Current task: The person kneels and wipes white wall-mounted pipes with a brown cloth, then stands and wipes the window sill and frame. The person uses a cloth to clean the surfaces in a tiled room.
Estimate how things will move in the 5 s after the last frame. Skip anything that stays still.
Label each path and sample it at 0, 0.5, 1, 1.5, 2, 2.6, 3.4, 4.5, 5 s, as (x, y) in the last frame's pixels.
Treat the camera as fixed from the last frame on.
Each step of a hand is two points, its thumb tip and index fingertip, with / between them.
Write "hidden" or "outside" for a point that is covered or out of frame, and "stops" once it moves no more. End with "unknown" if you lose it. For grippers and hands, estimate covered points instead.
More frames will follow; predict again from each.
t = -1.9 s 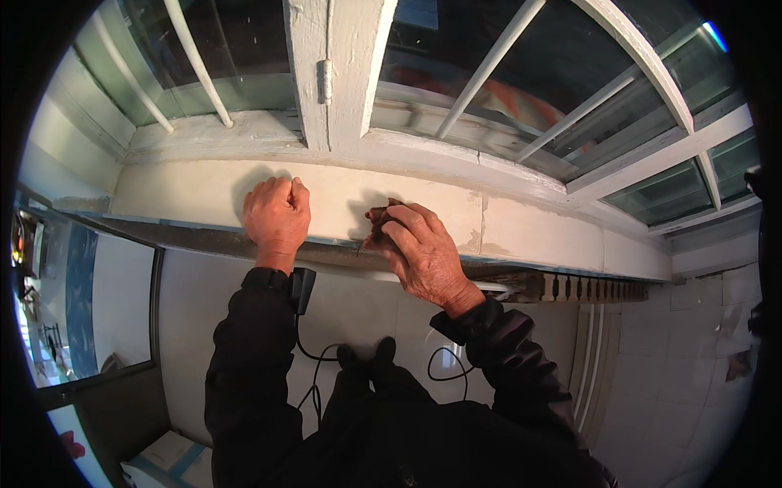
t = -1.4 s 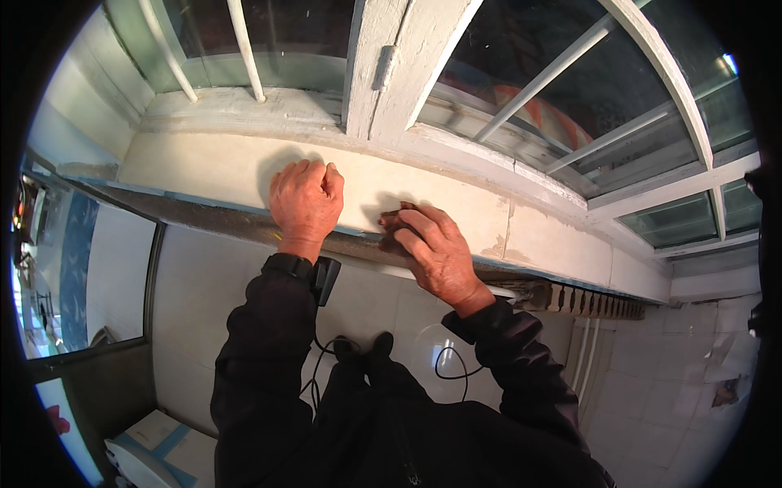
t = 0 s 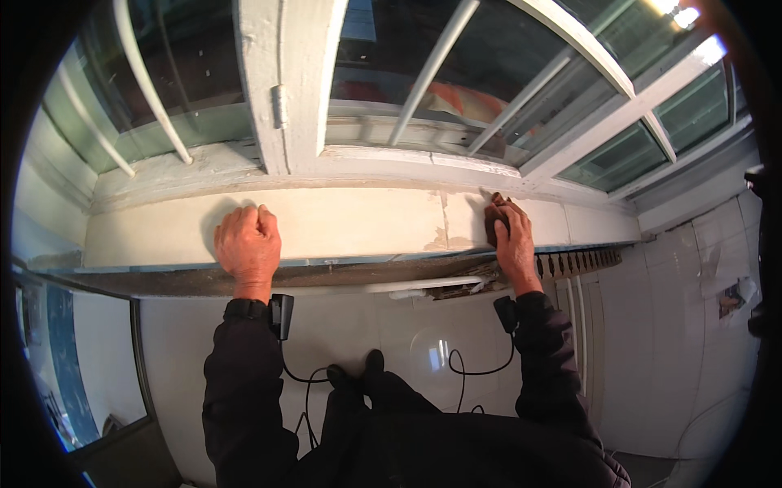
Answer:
brown cloth: (495, 218) (456, 220) (532, 222) (572, 218) (550, 221) (483, 221) (487, 221) (567, 223) (566, 239)
left hand: (260, 208)/(256, 229) (248, 205)/(240, 225) (348, 194)/(339, 220) (337, 198)/(327, 225) (352, 199)/(345, 224) (366, 199)/(360, 222) (364, 198)/(359, 221) (402, 202)/(396, 225) (397, 204)/(391, 226)
right hand: (496, 224)/(500, 207) (463, 231)/(467, 212) (533, 231)/(540, 215) (572, 222)/(576, 211) (549, 228)/(552, 213) (490, 238)/(491, 219) (493, 235)/(496, 215) (567, 234)/(573, 220) (568, 250)/(573, 236)

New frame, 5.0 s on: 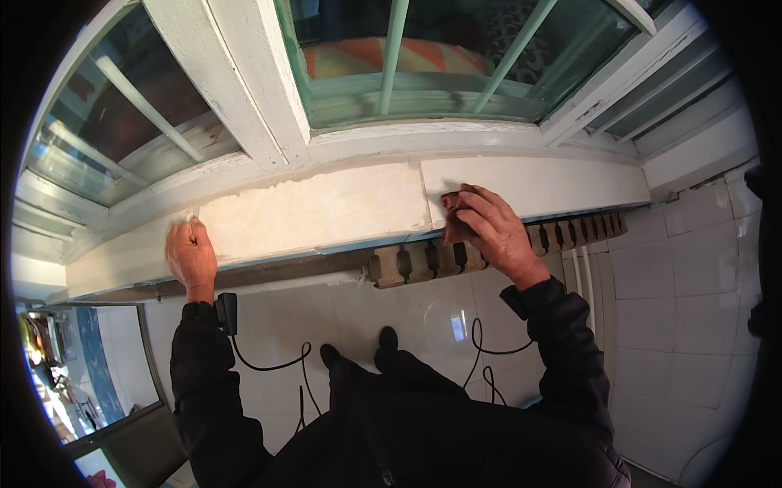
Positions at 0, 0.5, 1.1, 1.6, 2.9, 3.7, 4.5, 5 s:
brown cloth: (455, 216) (442, 216) (436, 176) (529, 174) (452, 181) (514, 177) (584, 177) (627, 179)
left hand: (195, 220)/(191, 243) (192, 222)/(188, 242) (193, 223)/(189, 243) (199, 223)/(196, 244) (202, 220)/(198, 241) (273, 190)/(265, 214) (254, 197)/(250, 216) (244, 203)/(241, 222)
right hand: (468, 233)/(459, 212) (459, 238)/(453, 213) (447, 196)/(446, 169) (530, 182)/(536, 164) (457, 197)/(457, 176) (514, 196)/(520, 175) (585, 188)/(591, 173) (628, 183)/(633, 177)

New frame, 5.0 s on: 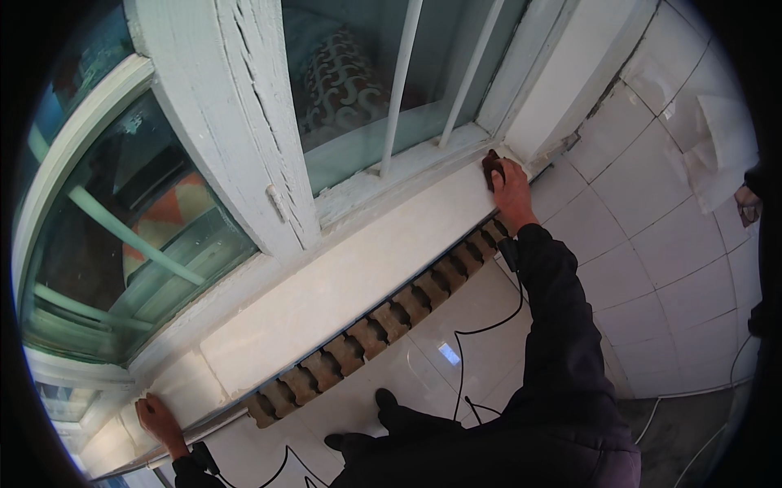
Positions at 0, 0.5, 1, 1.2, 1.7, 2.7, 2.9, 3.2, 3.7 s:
brown cloth: (491, 168) (517, 169) (515, 182) (500, 194) (431, 244) (378, 309) (402, 269) (326, 212) (246, 190)
left hand: (145, 394)/(152, 407) (146, 395)/(153, 409) (149, 393)/(156, 407) (151, 388)/(157, 403) (154, 382)/(158, 400) stops
right hand: (494, 172)/(498, 160) (514, 171)/(531, 167) (511, 180)/(526, 193) (496, 190)/(508, 205) (427, 242)/(440, 257) (384, 294)/(382, 302) (396, 268)/(404, 255) (319, 228)/(347, 186) (263, 222)/(244, 176)

